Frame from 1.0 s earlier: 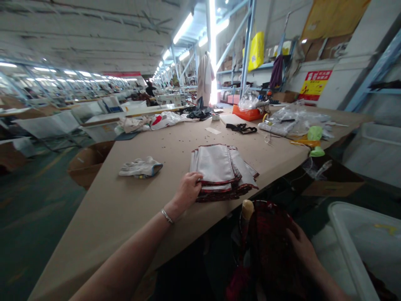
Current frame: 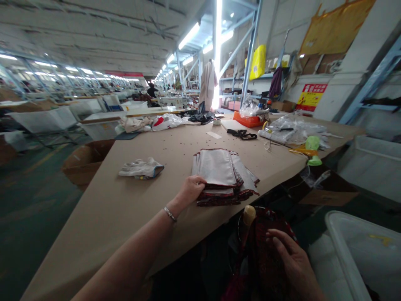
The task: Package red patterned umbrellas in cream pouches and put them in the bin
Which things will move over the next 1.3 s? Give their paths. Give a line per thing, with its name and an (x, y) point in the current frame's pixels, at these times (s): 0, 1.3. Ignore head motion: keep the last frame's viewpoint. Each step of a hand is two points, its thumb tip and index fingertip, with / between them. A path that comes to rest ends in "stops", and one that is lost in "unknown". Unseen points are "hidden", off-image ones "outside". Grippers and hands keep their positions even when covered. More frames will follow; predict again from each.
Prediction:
red patterned pouch with pale lining: (217, 167) (206, 169)
left hand: (202, 185)/(207, 185) (210, 188)/(211, 179)
right hand: (273, 239)/(267, 234) (221, 178)/(221, 181)

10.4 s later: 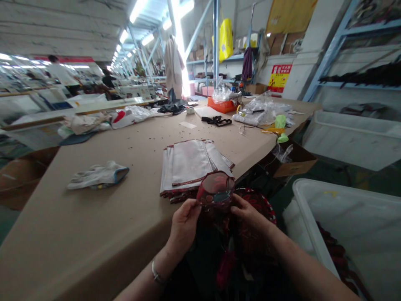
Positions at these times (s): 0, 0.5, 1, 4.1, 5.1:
red patterned pouch with pale lining: (216, 201) (274, 183) (254, 229) hidden (259, 237)
red patterned pouch with pale lining: (189, 162) (189, 162) (189, 162) hidden (219, 213)
left hand: (202, 206)/(201, 209) (173, 173)/(174, 174) (174, 186)/(181, 186) unknown
right hand: (232, 209)/(226, 195) (275, 170)/(266, 167) (263, 213)/(266, 208) unknown

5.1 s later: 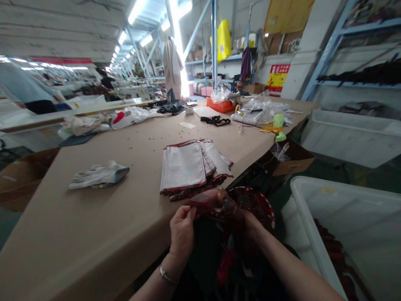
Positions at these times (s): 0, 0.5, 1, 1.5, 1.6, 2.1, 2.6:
red patterned pouch with pale lining: (217, 209) (217, 197) (265, 197) (248, 226) (246, 226) (240, 231) (240, 231)
left hand: (195, 205)/(194, 210) (196, 185)/(192, 186) (160, 202)/(161, 205) (164, 199)/(167, 193) (164, 195)/(169, 187) (166, 194)/(172, 185) (170, 174)/(177, 173)
right hand: (233, 209)/(230, 211) (231, 190)/(227, 187) (266, 189)/(264, 193) (266, 207)/(266, 203) (263, 209)/(263, 203) (257, 216)/(256, 210) (191, 186)/(186, 174)

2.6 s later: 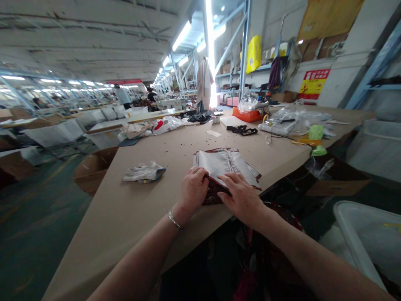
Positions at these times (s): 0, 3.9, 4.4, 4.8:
red patterned pouch with pale lining: (214, 173) (243, 208) (243, 205) (316, 198)
left hand: (203, 178)/(208, 177) (228, 202)/(225, 201) (223, 198)/(223, 203) (206, 190)/(207, 192)
right hand: (222, 191)/(218, 180) (257, 215)/(252, 214) (256, 216)/(250, 200) (306, 179)/(299, 175)

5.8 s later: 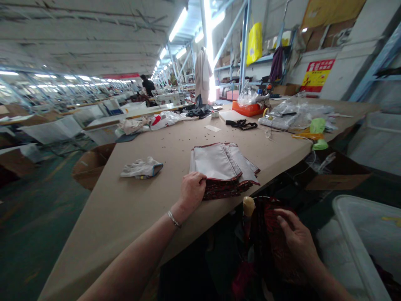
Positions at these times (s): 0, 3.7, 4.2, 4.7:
red patterned pouch with pale lining: (214, 163) (252, 209) (249, 211) (240, 214)
left hand: (202, 179)/(207, 180) (225, 184)/(224, 190) (246, 214)/(241, 199) (230, 216)/(226, 218)

